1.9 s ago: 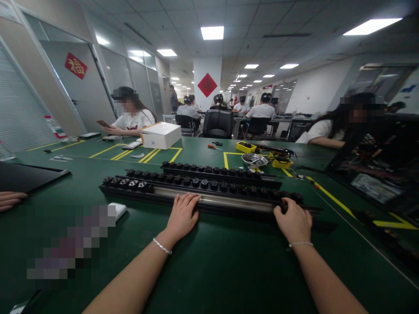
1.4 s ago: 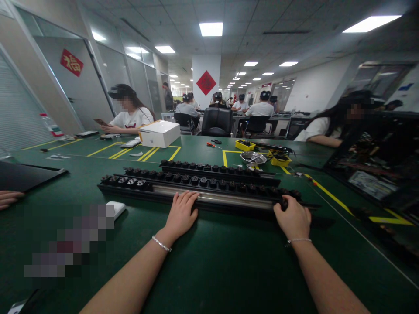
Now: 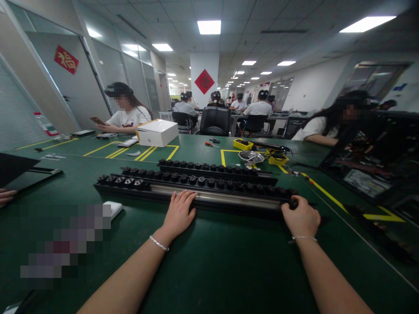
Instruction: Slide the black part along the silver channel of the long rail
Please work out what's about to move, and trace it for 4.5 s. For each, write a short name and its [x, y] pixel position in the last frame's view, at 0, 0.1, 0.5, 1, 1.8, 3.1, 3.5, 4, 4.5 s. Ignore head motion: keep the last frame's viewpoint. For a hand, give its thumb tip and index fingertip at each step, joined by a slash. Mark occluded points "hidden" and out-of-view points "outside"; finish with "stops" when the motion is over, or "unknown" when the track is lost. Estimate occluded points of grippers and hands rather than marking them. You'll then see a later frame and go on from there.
black plastic roller part: [293, 204] [295, 205] [300, 204] [304, 205] [306, 205] [307, 206] [308, 207] [310, 208] [311, 208]
right hand: [287, 203]/[292, 198] [289, 203]/[294, 198] [294, 204]/[299, 199] [298, 206]/[302, 199] [298, 205]/[305, 200] [299, 206]/[304, 203] stops

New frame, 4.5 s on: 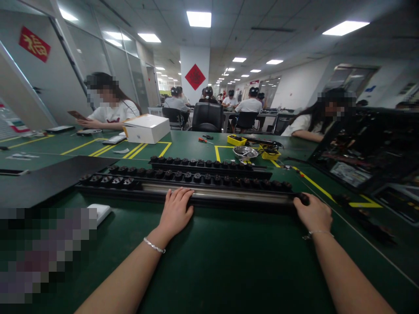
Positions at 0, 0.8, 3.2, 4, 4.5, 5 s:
black plastic roller part: [304, 200] [307, 199] [317, 200] [320, 201] [325, 203] [329, 205]
right hand: [295, 197]/[300, 195] [297, 198]/[302, 195] [308, 196]/[312, 196] [312, 197]/[316, 198] [316, 197]/[319, 198] [320, 198]/[325, 200]

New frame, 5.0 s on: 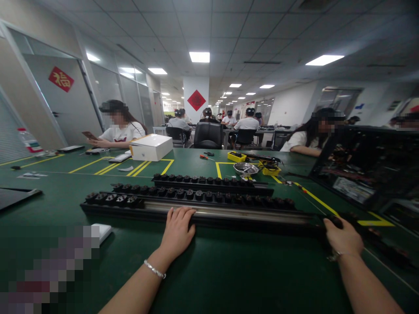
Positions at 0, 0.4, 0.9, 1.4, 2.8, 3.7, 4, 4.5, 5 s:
black plastic roller part: [336, 223] [345, 223] [340, 210] [329, 207] [351, 217] hidden hidden hidden hidden
left hand: [191, 224]/[197, 212] [191, 223]/[196, 212] [190, 224]/[196, 212] [190, 224]/[195, 212] [183, 213]/[183, 201] [146, 204]/[133, 197] [146, 205]/[134, 197] [146, 205]/[133, 197] [148, 206]/[137, 198]
right hand: [325, 216]/[331, 218] [333, 217]/[341, 220] [332, 206]/[340, 207] [327, 204]/[330, 207] [307, 199]/[307, 196] [286, 216]/[281, 208] stops

